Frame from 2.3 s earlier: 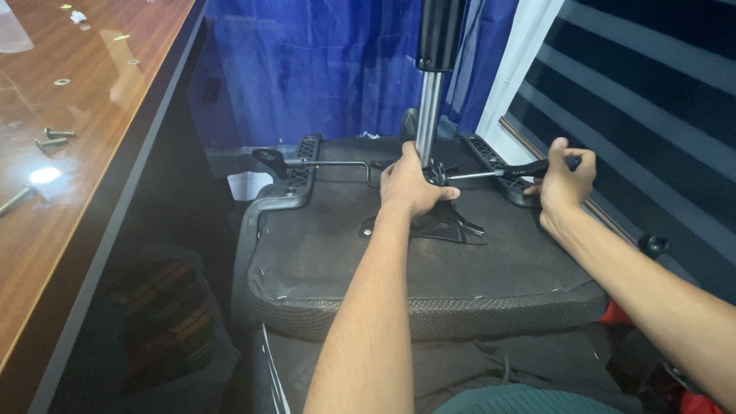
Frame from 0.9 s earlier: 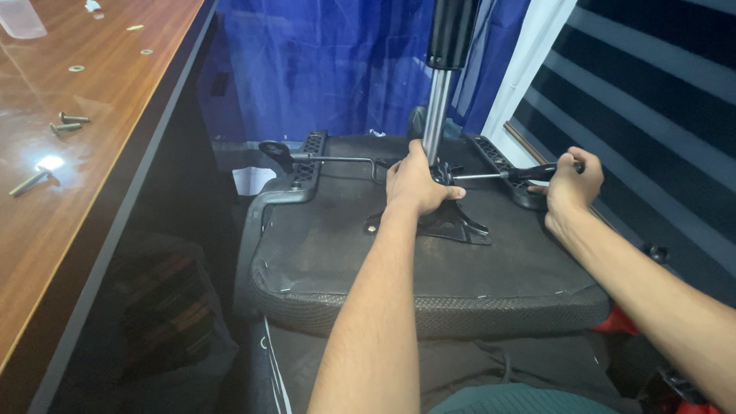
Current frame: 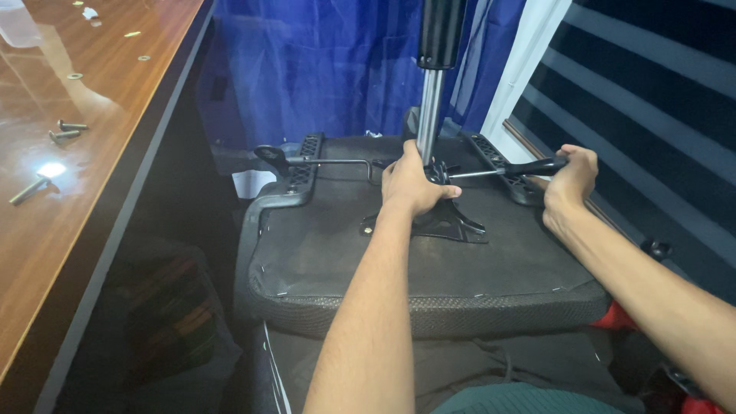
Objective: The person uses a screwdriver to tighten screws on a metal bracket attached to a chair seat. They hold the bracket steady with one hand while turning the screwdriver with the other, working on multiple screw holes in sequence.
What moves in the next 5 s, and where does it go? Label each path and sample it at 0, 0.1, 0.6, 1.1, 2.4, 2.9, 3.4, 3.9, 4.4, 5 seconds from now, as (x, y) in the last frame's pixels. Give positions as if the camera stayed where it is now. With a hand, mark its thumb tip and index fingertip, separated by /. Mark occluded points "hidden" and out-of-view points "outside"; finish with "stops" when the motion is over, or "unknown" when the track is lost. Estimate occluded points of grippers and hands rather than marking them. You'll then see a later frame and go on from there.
right hand: (574, 149)/(563, 147) (567, 147)/(560, 147) (565, 147)/(563, 154) (573, 145)/(565, 144) (557, 147)/(563, 156) (560, 151)/(562, 158) (559, 150)/(564, 155) (565, 147)/(562, 154) (563, 152)/(564, 153) (572, 151)/(562, 151)

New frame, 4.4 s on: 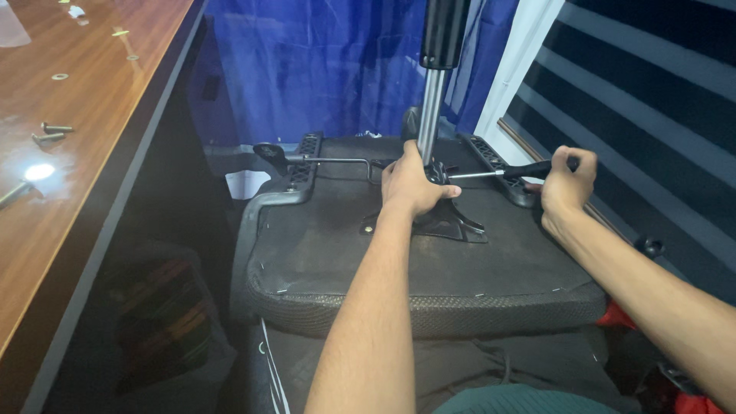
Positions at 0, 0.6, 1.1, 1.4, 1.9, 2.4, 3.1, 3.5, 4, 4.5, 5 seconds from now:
right hand: (561, 153)/(562, 153) (570, 151)/(561, 152) (574, 155)/(562, 151) (560, 148)/(564, 159) (558, 146)/(560, 159) (557, 148)/(560, 156) (577, 142)/(556, 156) (565, 156)/(563, 150) (563, 155)/(560, 149) (569, 150)/(558, 146) (571, 153)/(562, 148)

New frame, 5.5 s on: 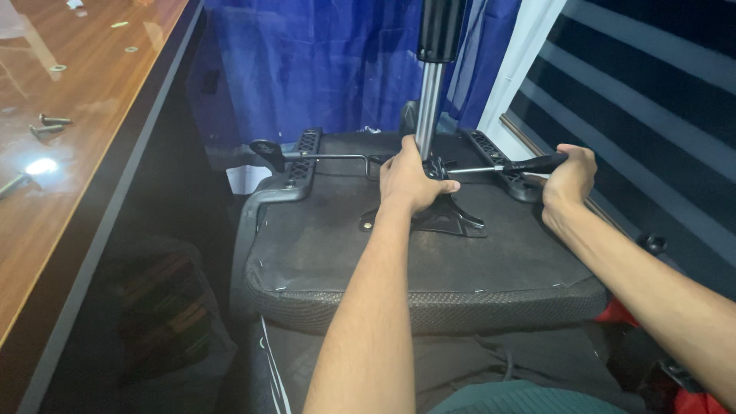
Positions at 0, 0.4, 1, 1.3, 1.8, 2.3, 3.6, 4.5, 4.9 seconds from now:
left hand: (458, 189)/(419, 146) (458, 189)/(420, 145) (457, 188)/(420, 146) (458, 189)/(420, 146) (458, 189)/(421, 145) (457, 189)/(420, 145) (456, 188)/(420, 145) (376, 179)/(364, 141) (387, 197)/(379, 164)
right hand: (572, 143)/(561, 146) (574, 149)/(561, 150) (570, 146)/(559, 148) (561, 147)/(560, 146) (558, 146)/(559, 152) (560, 144)/(558, 152) (558, 146)/(562, 149) (537, 143)/(553, 143) (548, 144)/(561, 145)

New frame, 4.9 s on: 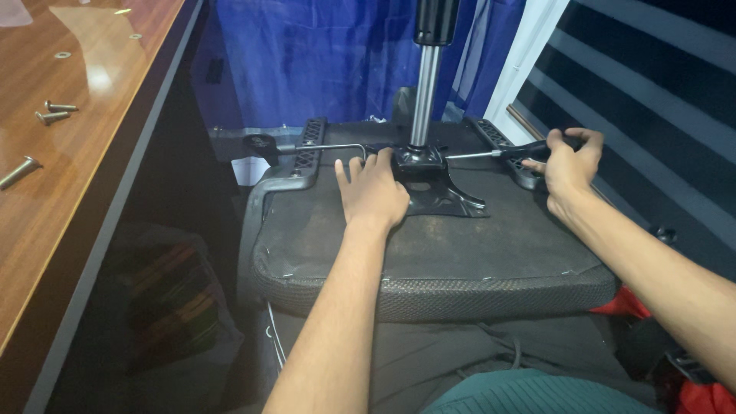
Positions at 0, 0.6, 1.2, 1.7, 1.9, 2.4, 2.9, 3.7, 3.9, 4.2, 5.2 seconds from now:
black-handled screwdriver: (519, 151) (534, 147) (526, 149) (512, 128) (551, 116) (464, 119) (437, 145) (444, 143) (445, 141) (420, 129) (427, 133)
left hand: (392, 184)/(385, 151) (425, 181)/(397, 141) (380, 180)/(384, 125) (374, 193)/(371, 192) (375, 199)/(375, 192) (357, 202)/(374, 191) (359, 203)/(375, 193) (390, 201)/(389, 195) (392, 208)/(391, 199) (390, 206)/(384, 195) (359, 203)/(371, 193)
right hand: (557, 130)/(570, 131) (559, 143)/(591, 134) (551, 144)/(581, 134) (543, 118)/(551, 111) (599, 106)/(634, 90) (501, 103)/(534, 66) (463, 118)/(492, 81) (471, 125)/(502, 80) (460, 119)/(508, 80) (401, 158)/(415, 121) (401, 162)/(428, 113)

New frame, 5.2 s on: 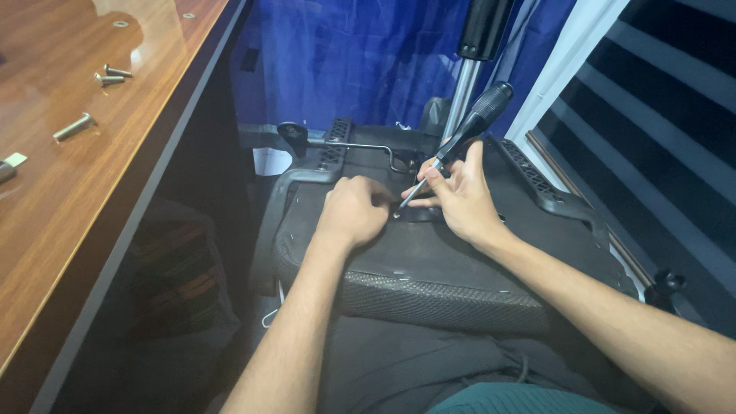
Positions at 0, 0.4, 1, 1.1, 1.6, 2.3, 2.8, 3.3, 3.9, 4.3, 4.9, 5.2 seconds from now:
black-handled screwdriver: (454, 144) (440, 141) (430, 140) (431, 139) (430, 138) (432, 120) (431, 115) (426, 136) (431, 124) (431, 110) (447, 125) (437, 120)
left hand: (380, 203)/(391, 195) (389, 195)/(393, 188) (397, 180)/(397, 159) (398, 179)/(402, 168) (395, 164)/(395, 173) (437, 94)/(434, 81) (450, 113)/(436, 88) (473, 73)/(456, 76) (468, 51)/(463, 82) (441, 42)/(445, 62) (475, 73)/(454, 62) (463, 79)/(427, 57)
right hand: (427, 168)/(458, 125) (412, 172)/(419, 149) (406, 172)/(400, 177) (413, 167)/(406, 177) (412, 167)/(408, 173) (413, 170)/(399, 165) (407, 175)/(397, 179) (402, 176)/(399, 185) (403, 182)/(395, 182) (396, 200)/(398, 195) (411, 191)/(410, 176) (406, 189)/(396, 179)

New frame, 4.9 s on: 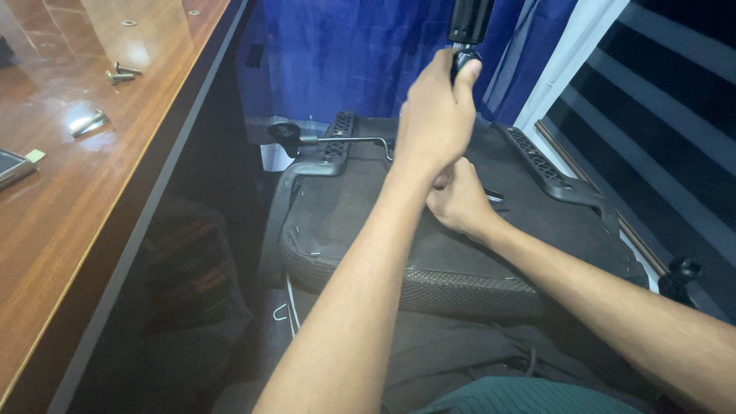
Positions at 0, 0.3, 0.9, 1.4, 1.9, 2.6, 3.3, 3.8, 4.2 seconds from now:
black-handled screwdriver: (451, 115) (441, 110) (426, 114) (423, 114) (424, 112) (425, 116) (428, 116) (417, 120) (423, 113)
left hand: (478, 60)/(456, 50) (466, 67)/(429, 46) (460, 85)/(419, 58) (449, 88)/(425, 33) (455, 80)/(424, 50) (440, 135)/(414, 113) (429, 136)/(415, 114) (438, 141)/(401, 127) (427, 120)/(418, 96)
right hand: (415, 183)/(414, 167) (410, 180)/(400, 171) (402, 179)/(400, 177) (407, 178)/(399, 170) (401, 181)/(402, 176) (402, 185)/(402, 170) (410, 184)/(401, 183) (411, 183)/(409, 177) (411, 182)/(402, 184)

